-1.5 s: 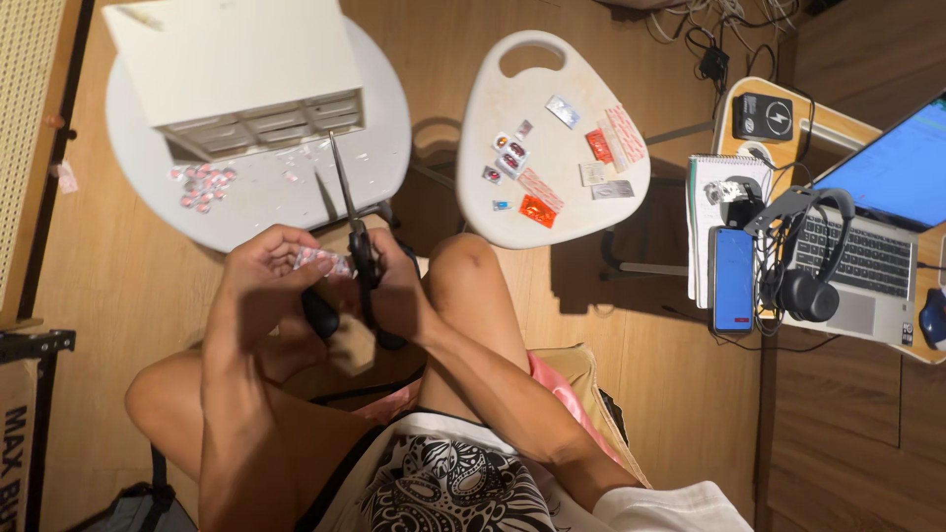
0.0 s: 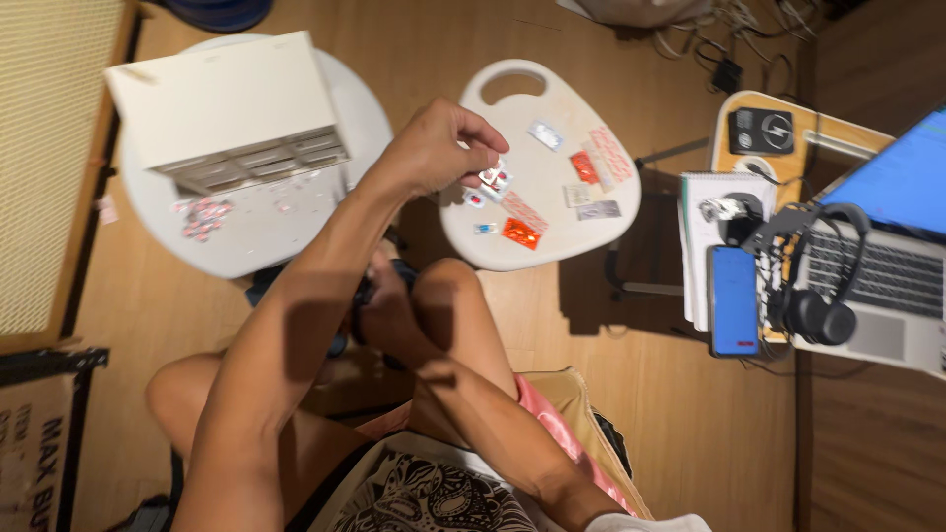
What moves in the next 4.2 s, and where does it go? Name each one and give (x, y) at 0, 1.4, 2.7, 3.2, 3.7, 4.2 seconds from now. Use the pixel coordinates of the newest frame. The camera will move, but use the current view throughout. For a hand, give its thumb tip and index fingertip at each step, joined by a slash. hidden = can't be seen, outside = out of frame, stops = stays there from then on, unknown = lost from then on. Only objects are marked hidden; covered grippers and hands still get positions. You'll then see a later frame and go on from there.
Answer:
black-handled scissors: (365, 281) (364, 259) (324, 275) (321, 275) (316, 275) (311, 274)
blister pack of pink pills: hidden (225, 132) (236, 115) stops
left hand: (495, 158)/(502, 149) (186, 137)/(204, 156) (260, 218)/(268, 207) (267, 213)/(274, 203) (264, 210)/(271, 199) (264, 211)/(267, 205)
right hand: (340, 291)/(343, 255) (331, 299)/(348, 277) (309, 309)/(319, 293) (307, 308)/(318, 298) stops

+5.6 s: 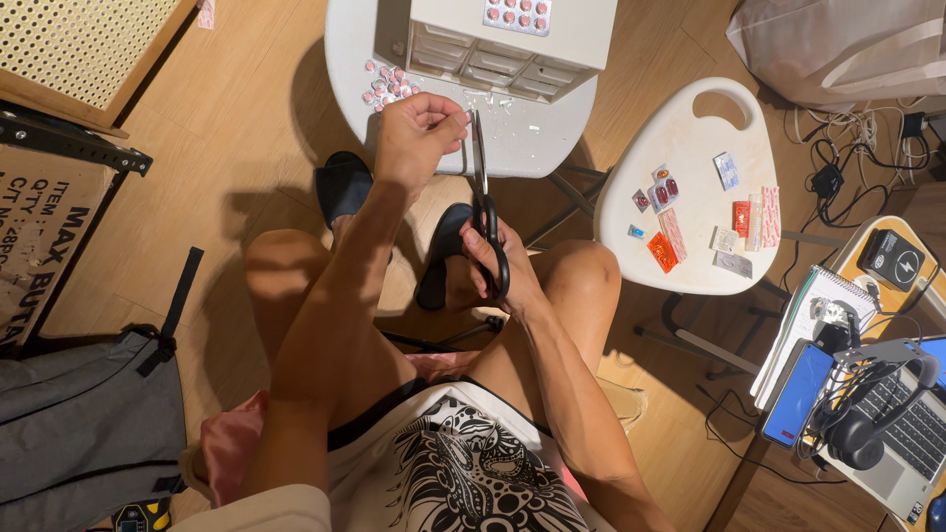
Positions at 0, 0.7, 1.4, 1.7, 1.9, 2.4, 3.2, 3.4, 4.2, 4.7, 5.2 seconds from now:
left hand: (465, 116)/(462, 115) (462, 118)/(461, 107) (451, 117)/(459, 106) (453, 118)/(461, 106) (454, 116)/(461, 105) (453, 117)/(461, 107) (457, 108)/(449, 90) (456, 112)/(453, 98) (444, 110)/(443, 101) (441, 112)/(437, 102) (440, 117)/(435, 104)

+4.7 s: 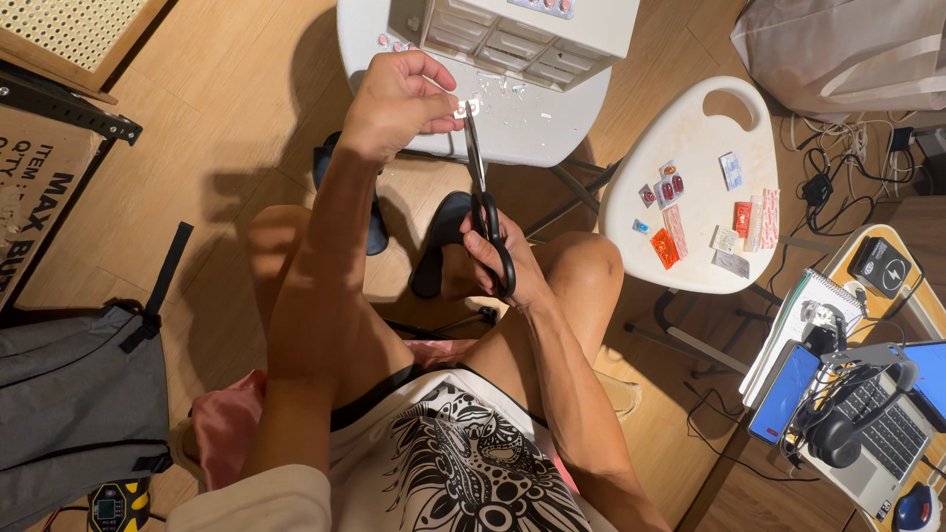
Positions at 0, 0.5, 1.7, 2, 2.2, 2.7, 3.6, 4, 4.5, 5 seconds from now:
black-handled scissors: (483, 199) (480, 200) (495, 201) (501, 199) stops
single pink pill blister piece: hidden hidden (463, 94) (463, 94) (463, 94) hidden hidden (476, 93) (496, 96) (495, 104)
left hand: (454, 99)/(451, 88) (453, 103)/(448, 90) (420, 94)/(421, 89) (453, 98)/(449, 82) (465, 104)/(455, 88) (461, 103)/(455, 88) (456, 96)/(457, 89) (473, 102)/(478, 88) (483, 97)/(493, 79) (488, 100)/(488, 91)

